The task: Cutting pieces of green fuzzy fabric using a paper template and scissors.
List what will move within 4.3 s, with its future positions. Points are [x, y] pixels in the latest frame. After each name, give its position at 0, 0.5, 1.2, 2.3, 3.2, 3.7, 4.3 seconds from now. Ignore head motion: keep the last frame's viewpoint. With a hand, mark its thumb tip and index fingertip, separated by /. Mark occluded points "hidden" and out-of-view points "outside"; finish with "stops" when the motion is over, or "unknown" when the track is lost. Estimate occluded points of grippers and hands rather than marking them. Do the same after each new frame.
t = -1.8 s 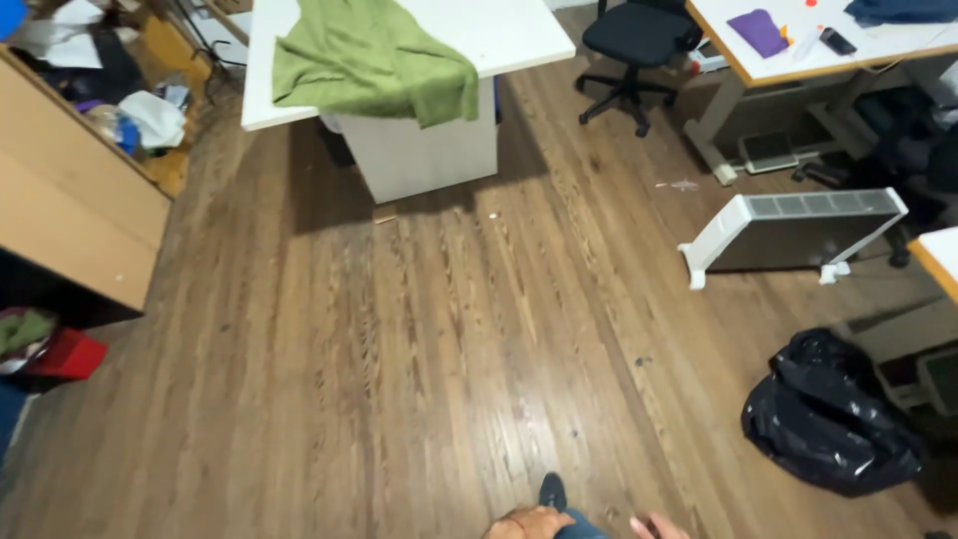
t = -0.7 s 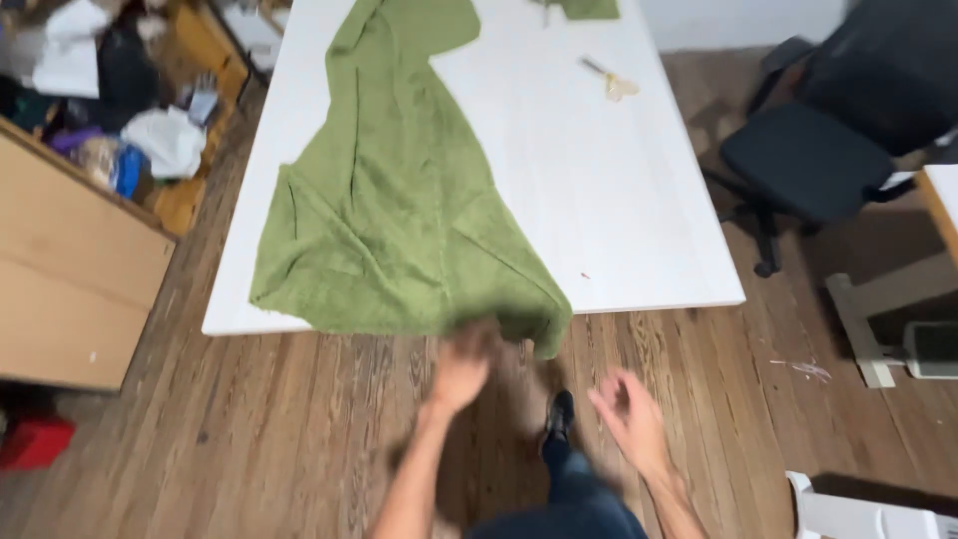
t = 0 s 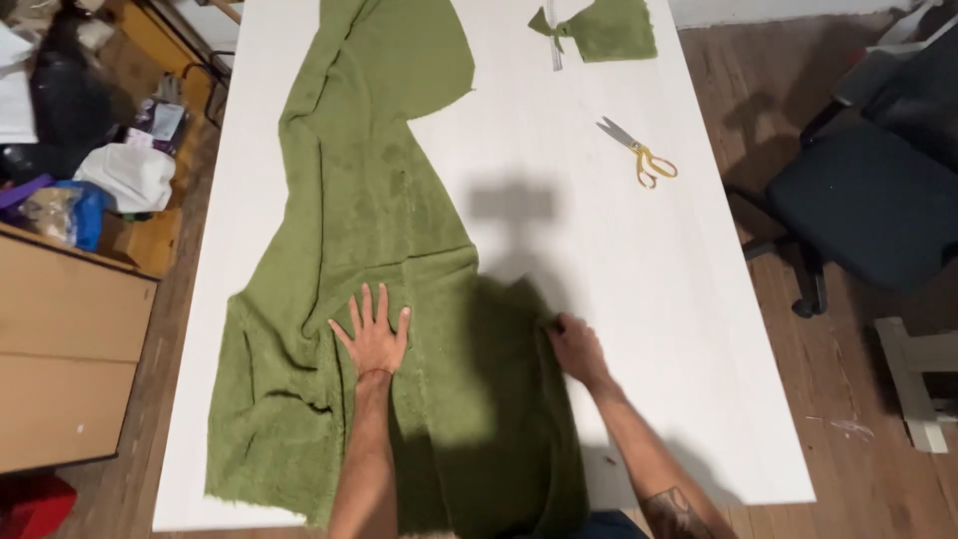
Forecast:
large green fuzzy fabric: [374, 225] [394, 206] [393, 235] [379, 225] [362, 231] [380, 222] [443, 228]
left hand: [407, 312]/[381, 285] [419, 230]/[399, 208] [324, 417]/[303, 387] [460, 226]/[438, 208] [442, 177]/[437, 173] [572, 55]/[569, 46] [459, 173]/[451, 156]
right hand: [550, 330]/[556, 326] [551, 257]/[580, 244] [630, 391]/[642, 336] [526, 478]/[522, 447] [570, 518]/[563, 491] outside [543, 454]/[542, 436]

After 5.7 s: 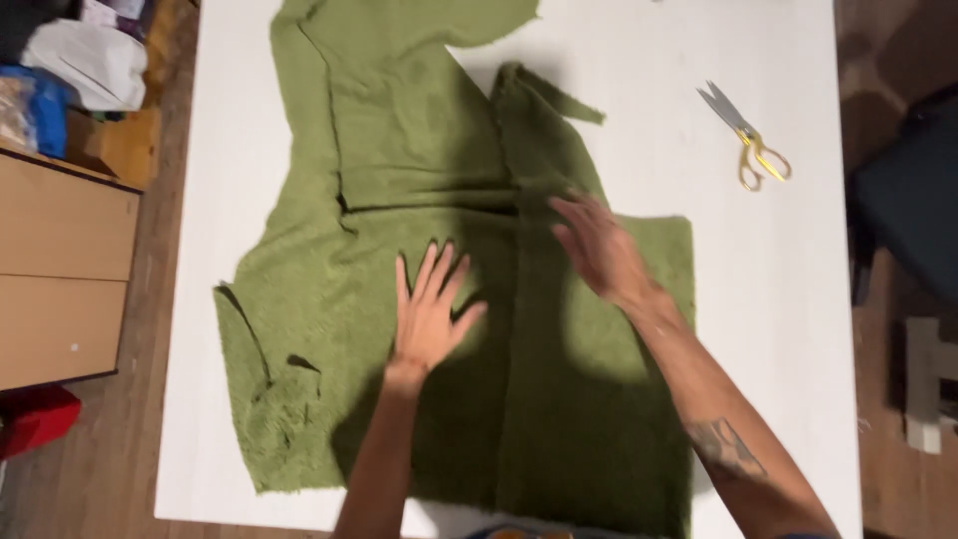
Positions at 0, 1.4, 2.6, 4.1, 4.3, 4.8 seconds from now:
large green fuzzy fabric: [427, 187] [396, 154] [415, 156] [406, 124] stops
left hand: [483, 303]/[463, 255] [271, 232]/[254, 199] [556, 265]/[540, 229] [809, 526]/[760, 464] [852, 503]/[810, 453] outside/[929, 284]
right hand: [561, 232]/[558, 201] [470, 372]/[469, 331] [694, 255]/[723, 241] outside outside outside

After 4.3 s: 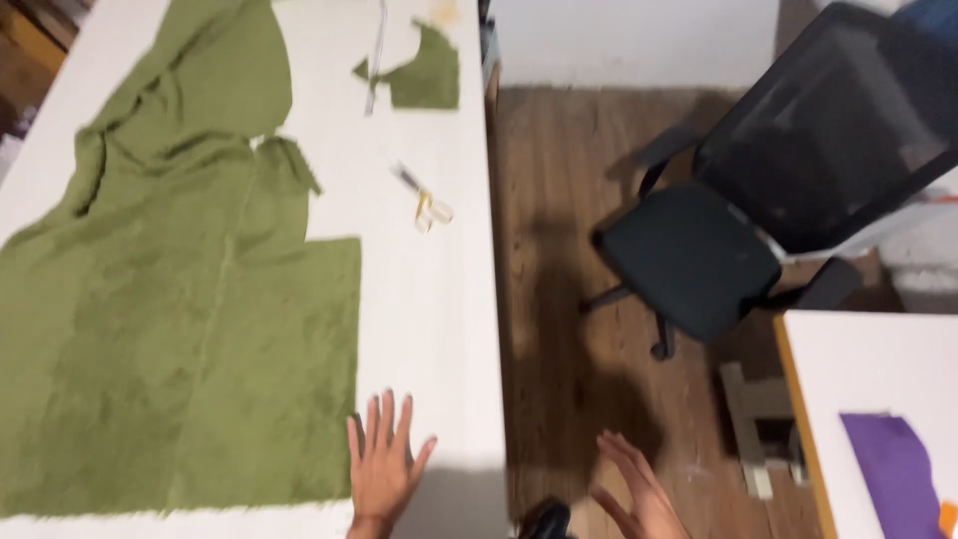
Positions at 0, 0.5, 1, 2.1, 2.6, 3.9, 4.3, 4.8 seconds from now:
rectangular brown paper template: hidden hidden outside outside outside [399, 118] stops
left hand: [432, 440]/[401, 396] [534, 300]/[511, 271] [570, 141]/[562, 128] [490, 60]/[472, 65] [490, 14]/[475, 25] unknown
right hand: [594, 488]/[601, 434] [599, 340]/[575, 327] [611, 114]/[596, 97] outside outside outside outside outside

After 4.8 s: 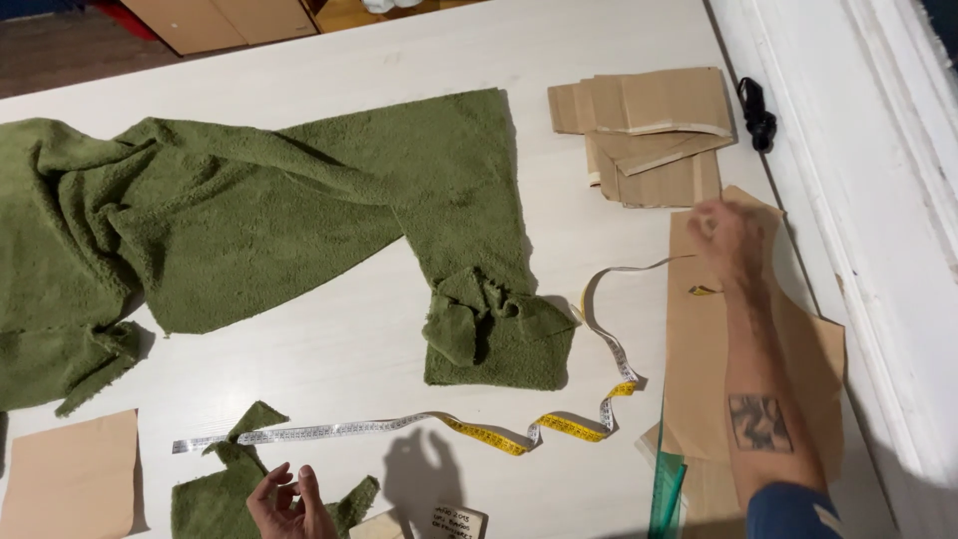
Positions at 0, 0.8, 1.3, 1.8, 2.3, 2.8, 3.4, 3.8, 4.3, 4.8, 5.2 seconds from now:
yellow and white measuring tape: [479, 433] [479, 433] [479, 433] [479, 433] [479, 433] [582, 424] [542, 450] [490, 455] [492, 440] [495, 442] [498, 445]
creased brown paper bodice templates: [659, 186] [727, 148] [583, 348] [432, 504] [407, 500] [354, 499] outside outside outside outside outside
left hand: [303, 469]/[280, 474] [312, 458]/[295, 461] [385, 448]/[404, 421] [383, 401]/[409, 385] [379, 419]/[389, 399] [379, 403]/[374, 395] [316, 499]/[318, 449] outside/[289, 514] outside/[295, 512] outside/[294, 523] [270, 536]/[270, 513]
right hand: [690, 226]/[701, 210] [778, 137]/[777, 121] [580, 455]/[578, 448] outside [666, 326]/[654, 308] [710, 302]/[716, 295] [349, 515]/[350, 495] [299, 536]/[308, 513] outside/[307, 522] outside/[300, 531] outside/[318, 519]

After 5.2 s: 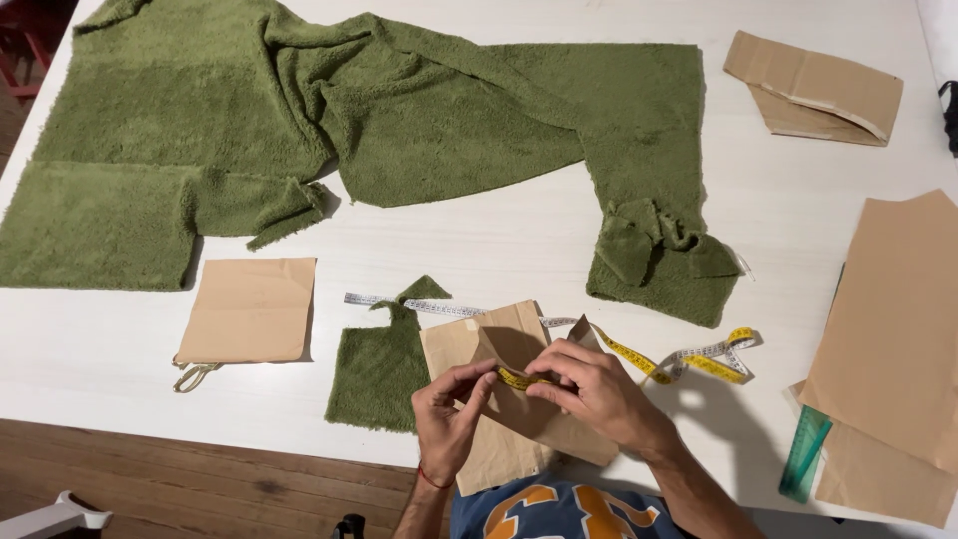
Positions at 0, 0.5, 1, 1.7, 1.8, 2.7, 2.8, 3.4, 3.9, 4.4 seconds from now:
yellow and white measuring tape: [681, 358] [675, 364] [676, 364] [684, 358] [687, 354] [580, 361] [583, 356] [576, 362] [596, 344] [596, 339]
creased brown paper bodice templates: [509, 404] [513, 404] [514, 405] [515, 406] [517, 406] [534, 407] stops
left hand: [492, 381]/[492, 362] [492, 377]/[491, 357] [496, 374]/[495, 347] [518, 384]/[521, 358] [519, 383]/[521, 359] [540, 382]/[531, 374] [540, 381]/[529, 372] [546, 382]/[535, 374] [569, 361]/[561, 353] [567, 362]/[561, 352]
right hand: [531, 398]/[530, 377] [533, 395]/[528, 379] [532, 394]/[526, 378] [546, 395]/[540, 363] [552, 389]/[544, 362] [569, 380]/[560, 357] [581, 369]/[573, 351] [587, 352]/[587, 345] [592, 354]/[582, 335] [604, 345]/[590, 333]

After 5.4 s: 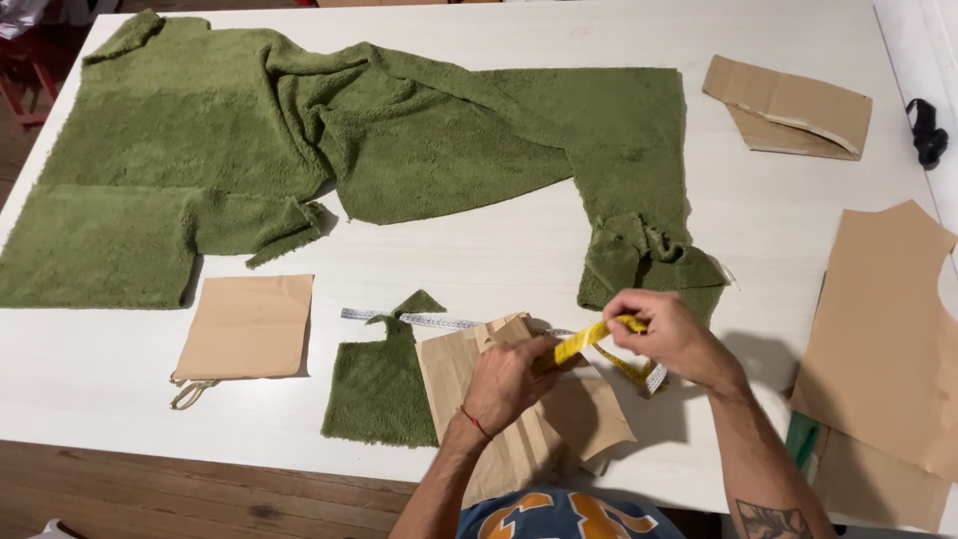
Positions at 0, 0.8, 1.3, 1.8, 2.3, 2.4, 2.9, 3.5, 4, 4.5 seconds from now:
yellow and white measuring tape: [602, 335] [660, 382] [655, 389] [663, 387] [682, 375] [681, 374] [616, 360] [593, 364] [607, 378] [617, 388]
creased brown paper bodice templates: [521, 416] [520, 412] [522, 413] [521, 418] [537, 370] [531, 376] [529, 405] [527, 383] [524, 392] [521, 396]
left hand: [557, 374]/[557, 348] [540, 359]/[533, 314] [523, 348]/[518, 322] [515, 365]/[515, 357] [472, 331]/[455, 307] [465, 349]/[449, 320] [467, 398]/[454, 384] [472, 373]/[466, 350] [464, 367]/[462, 365] [460, 362]/[456, 359]
right hand: [613, 335]/[608, 332] [684, 330]/[680, 324] [679, 342]/[674, 337] [708, 337]/[703, 334] [755, 319]/[752, 315] [748, 317]/[743, 311] [516, 340]/[507, 341] [495, 376]/[495, 377] [503, 381]/[506, 375] [501, 380]/[511, 374]

